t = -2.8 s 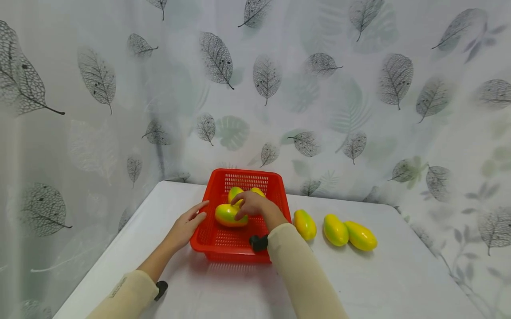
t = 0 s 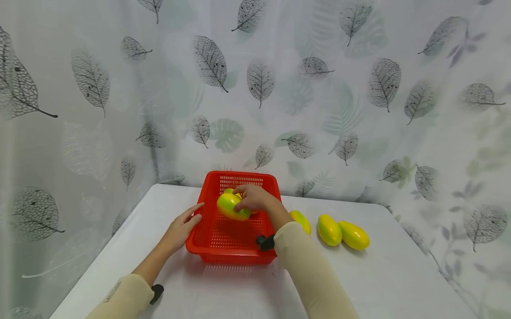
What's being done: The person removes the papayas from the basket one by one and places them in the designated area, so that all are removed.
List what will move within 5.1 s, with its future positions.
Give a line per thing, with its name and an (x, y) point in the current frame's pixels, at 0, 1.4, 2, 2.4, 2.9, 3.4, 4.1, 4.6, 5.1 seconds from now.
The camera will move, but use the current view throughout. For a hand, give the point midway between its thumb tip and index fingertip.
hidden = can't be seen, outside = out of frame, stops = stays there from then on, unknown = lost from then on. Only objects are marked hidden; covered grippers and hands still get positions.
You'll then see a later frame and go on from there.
yellow-green papaya: (233, 206) (268, 205) (279, 207) (292, 211) (305, 223) (308, 236) (308, 252) (308, 258) (306, 258)
right hand: (235, 203) (270, 200) (282, 202) (295, 207) (311, 219) (314, 234) (311, 247) (312, 252) (311, 253)

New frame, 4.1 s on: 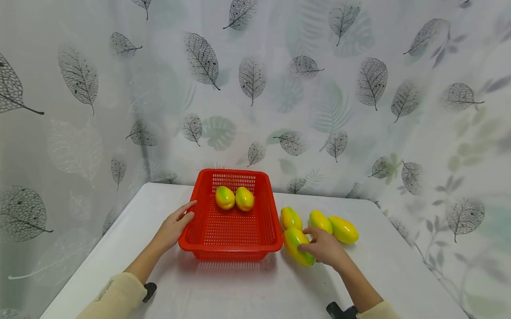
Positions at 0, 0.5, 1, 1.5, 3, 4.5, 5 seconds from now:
yellow-green papaya: (299, 246) (300, 253) (298, 253) (298, 254) (308, 252) stops
right hand: (303, 241) (304, 247) (302, 247) (303, 247) (310, 234) (272, 199) (263, 190)

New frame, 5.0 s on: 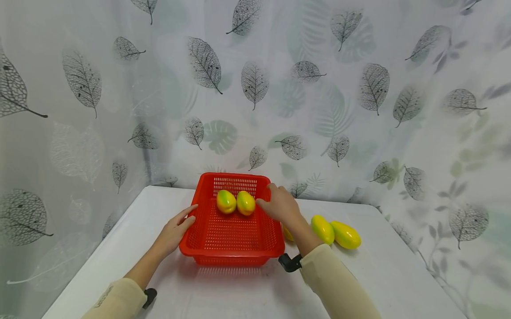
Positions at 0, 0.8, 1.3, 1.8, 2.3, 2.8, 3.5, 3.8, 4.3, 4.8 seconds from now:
right hand: (265, 194) (257, 185) (255, 186) (253, 187) (249, 191) (248, 193) (246, 196) (245, 197) (246, 196) (247, 188)

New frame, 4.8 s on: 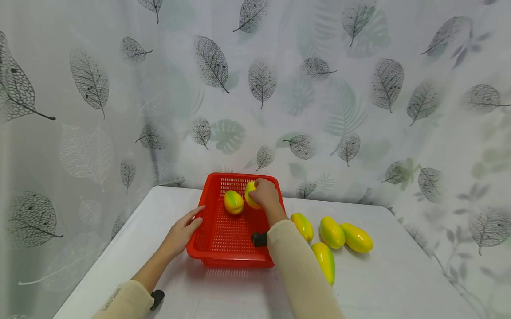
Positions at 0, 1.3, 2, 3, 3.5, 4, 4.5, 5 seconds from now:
yellow-green papaya: (254, 195) (254, 191) (259, 195) (264, 198) (269, 202) (276, 205) (281, 209) (285, 209)
right hand: (255, 189) (256, 186) (261, 190) (266, 193) (271, 198) (279, 201) (284, 204) (288, 205)

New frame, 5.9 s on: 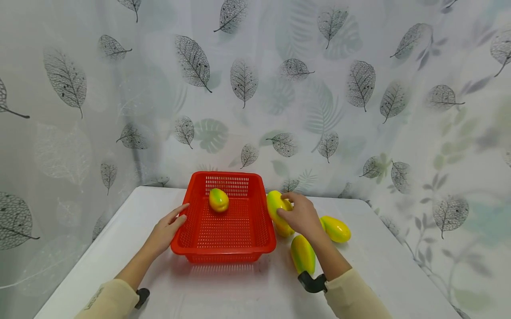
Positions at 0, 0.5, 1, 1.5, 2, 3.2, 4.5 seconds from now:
yellow-green papaya: (278, 208) (286, 214) (299, 226) (311, 232) (318, 234) (323, 248) (321, 258)
right hand: (281, 204) (290, 211) (304, 223) (315, 228) (322, 232) (327, 243) (323, 251)

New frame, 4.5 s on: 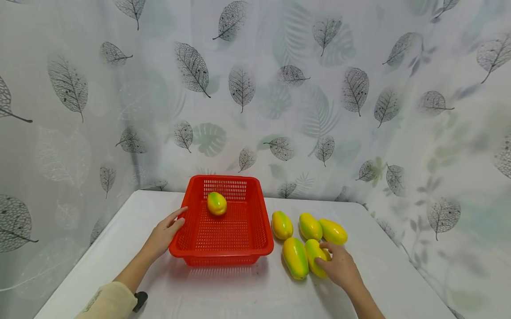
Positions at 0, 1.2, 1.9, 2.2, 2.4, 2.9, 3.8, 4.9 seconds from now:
right hand: (320, 254) (311, 238) (293, 225) (286, 220) (281, 216) (271, 209) (252, 197) (235, 182)

